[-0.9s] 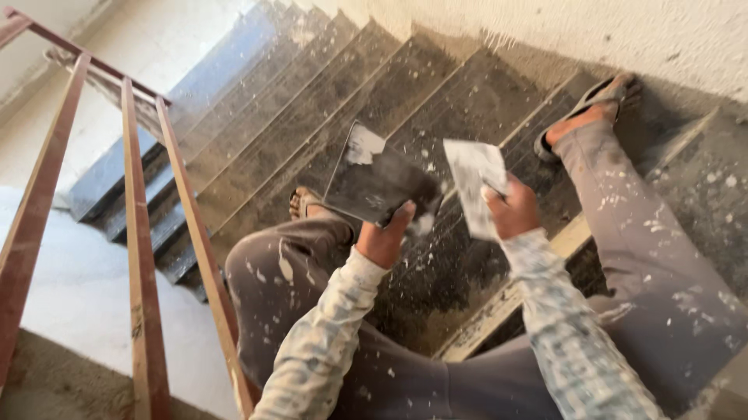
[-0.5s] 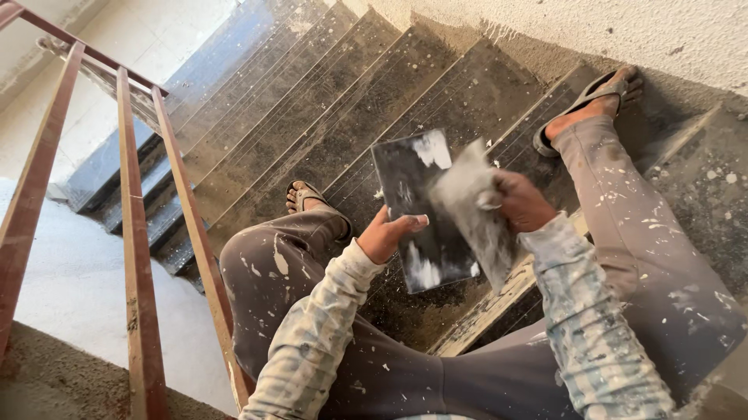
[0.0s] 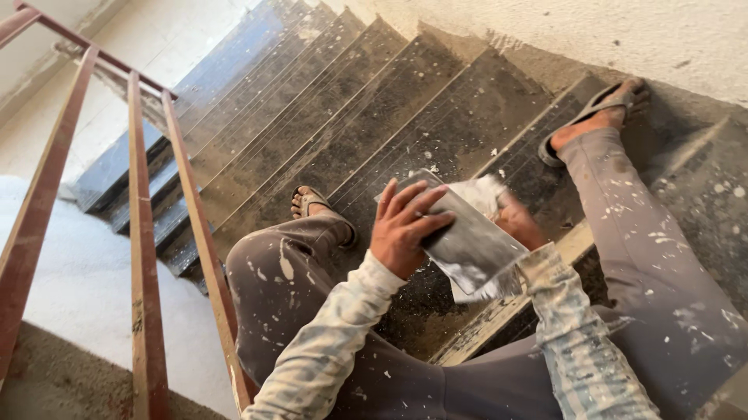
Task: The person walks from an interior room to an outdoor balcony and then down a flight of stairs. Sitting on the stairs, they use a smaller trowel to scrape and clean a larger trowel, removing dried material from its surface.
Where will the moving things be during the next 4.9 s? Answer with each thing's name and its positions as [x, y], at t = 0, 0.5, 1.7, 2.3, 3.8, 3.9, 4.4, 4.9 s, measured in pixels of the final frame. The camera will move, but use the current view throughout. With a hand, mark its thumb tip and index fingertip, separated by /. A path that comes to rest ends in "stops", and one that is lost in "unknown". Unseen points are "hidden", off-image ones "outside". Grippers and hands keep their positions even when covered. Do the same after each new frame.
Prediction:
large dark metal scraper blade: [462, 237] [477, 228] [462, 236] [466, 234] [461, 233] [462, 233] [457, 231] [446, 228]
small plaster-coated scraper blade: [482, 204] [481, 307] [453, 299] [455, 296] [457, 294] [458, 293] [449, 293] [442, 293]
left hand: [443, 235]/[452, 215] [430, 212]/[409, 160] [447, 243]/[438, 227] [451, 241]/[438, 230] [451, 244]/[431, 219] [449, 242]/[439, 217] [443, 245]/[423, 220] [431, 245]/[420, 240]
right hand: [497, 215]/[491, 193] [501, 243]/[494, 228] [479, 240]/[471, 241] [483, 237]/[474, 236] [480, 237]/[472, 239] [479, 236]/[472, 240] [472, 232]/[471, 244] [464, 232]/[453, 236]

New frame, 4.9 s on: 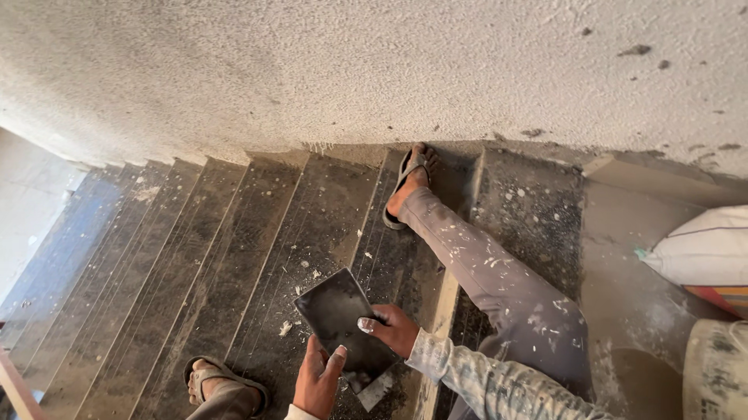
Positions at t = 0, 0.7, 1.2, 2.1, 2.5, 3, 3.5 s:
large dark metal scraper blade: [347, 323] [331, 320] [334, 323] [352, 312] [354, 326] [388, 309] [394, 318]
small plaster-coated scraper blade: [375, 391] [370, 386] [367, 382] [386, 379] [394, 378] [416, 360] [422, 351]
left hand: [343, 347]/[332, 346] [324, 347]/[318, 330] [326, 345]/[320, 330] [379, 402]/[388, 380] outside [309, 316]/[313, 308] [290, 313]/[296, 327]
right hand: [361, 321]/[357, 327] [350, 321]/[359, 331] [351, 318]/[359, 328] [361, 312]/[363, 318] [363, 319]/[378, 322] [386, 308]/[395, 302] [399, 310]/[404, 300]

